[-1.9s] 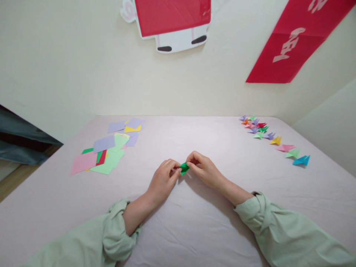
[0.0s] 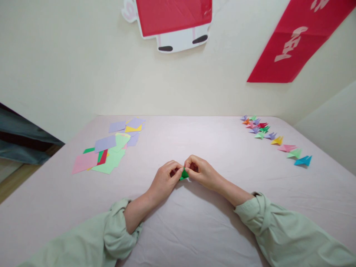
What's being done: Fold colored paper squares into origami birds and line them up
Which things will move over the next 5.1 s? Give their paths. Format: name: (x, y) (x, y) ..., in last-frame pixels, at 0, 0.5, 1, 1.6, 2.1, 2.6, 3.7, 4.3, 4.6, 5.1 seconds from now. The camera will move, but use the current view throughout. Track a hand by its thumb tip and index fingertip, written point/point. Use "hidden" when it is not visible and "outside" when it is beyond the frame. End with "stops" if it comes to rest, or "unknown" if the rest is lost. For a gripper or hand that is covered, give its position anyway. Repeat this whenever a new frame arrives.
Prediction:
left hand: (183, 169)/(184, 176) (184, 170)/(185, 176) (185, 171)/(186, 177) (186, 171)/(185, 177) (187, 172)/(186, 177) (187, 174)/(185, 178) (182, 166)/(180, 171) stops

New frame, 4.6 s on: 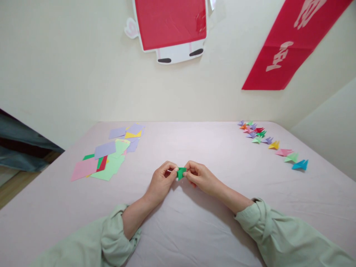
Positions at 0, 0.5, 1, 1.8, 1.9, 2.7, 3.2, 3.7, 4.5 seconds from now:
green folded origami paper: (181, 173) (182, 173) (183, 170) (189, 177) stops
left hand: (178, 169)/(178, 174) (179, 170)/(179, 174) (177, 173)/(181, 173) (184, 180)/(185, 183) (184, 181)/(186, 184) (185, 188)/(188, 187) (186, 194)/(191, 184) stops
right hand: (184, 175)/(186, 176) (187, 172)/(187, 175) (193, 173)/(186, 172) (200, 177)/(191, 177) (199, 178)/(192, 178) (196, 177)/(193, 179) (194, 177)/(194, 178) (194, 177)/(195, 178) (196, 174)/(196, 176)

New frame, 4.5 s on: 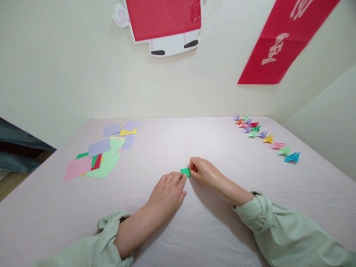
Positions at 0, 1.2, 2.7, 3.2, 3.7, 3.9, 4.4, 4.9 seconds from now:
left hand: (183, 192)/(188, 179) (177, 177)/(181, 177) (181, 174)/(183, 175) (182, 173)/(184, 176) (182, 171)/(182, 174) stops
right hand: (192, 170)/(192, 172) (192, 187)/(185, 181) (195, 178)/(186, 175) (193, 181)/(185, 179) stops

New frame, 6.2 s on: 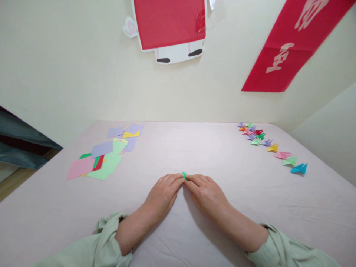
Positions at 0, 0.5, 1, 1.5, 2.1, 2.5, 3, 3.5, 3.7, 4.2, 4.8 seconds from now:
left hand: (177, 189)/(187, 182) (181, 179)/(184, 179) (181, 176)/(182, 178) (182, 175)/(182, 178) (182, 176)/(182, 178) (180, 175)/(182, 177) (178, 187)/(185, 182) (172, 186)/(183, 176) (168, 190)/(181, 180) (169, 191)/(181, 183) (179, 192)/(186, 182)
right hand: (190, 188)/(183, 183) (191, 189)/(185, 186) (192, 189)/(185, 187) (191, 188)/(183, 184) (190, 191)/(182, 185) (188, 192)/(182, 185) (189, 190)/(184, 187) (189, 191)/(185, 188) (189, 190)/(184, 187) (189, 188)/(182, 184) (187, 181)/(180, 174)

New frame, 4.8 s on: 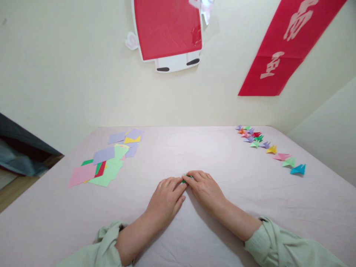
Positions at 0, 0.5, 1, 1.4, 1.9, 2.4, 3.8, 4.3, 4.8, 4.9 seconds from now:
green folded origami paper: (185, 180) (184, 165) stops
left hand: (182, 196)/(188, 186) (180, 170)/(183, 162) (178, 168)/(183, 165) (180, 171)/(186, 165) (180, 172)/(186, 165) (182, 164)/(183, 164) stops
right hand: (189, 185)/(182, 178) (187, 166)/(182, 161) (192, 164)/(187, 160) (192, 165)/(186, 165) (191, 170)/(185, 170) (192, 167)/(186, 168) (192, 169)/(186, 169) stops

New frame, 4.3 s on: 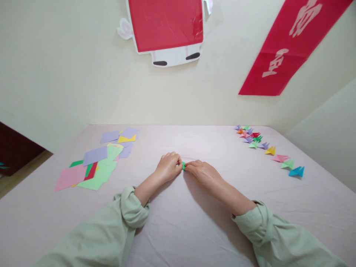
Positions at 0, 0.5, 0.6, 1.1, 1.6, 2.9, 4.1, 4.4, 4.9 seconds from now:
left hand: (181, 163)/(180, 166) (181, 163)/(181, 166) (181, 163)/(181, 165) (181, 164)/(181, 166) (180, 165)/(181, 166) (174, 174)/(182, 163) (178, 165)/(179, 168) (180, 164)/(181, 166) (179, 162)/(179, 167)
right hand: (191, 172)/(184, 171) (190, 172)/(185, 172) (190, 173)/(185, 173) (188, 176)/(184, 173) (191, 173)/(188, 174) (192, 171)/(184, 170) (191, 157)/(186, 154) (188, 163)/(186, 162) (191, 165)/(185, 155)

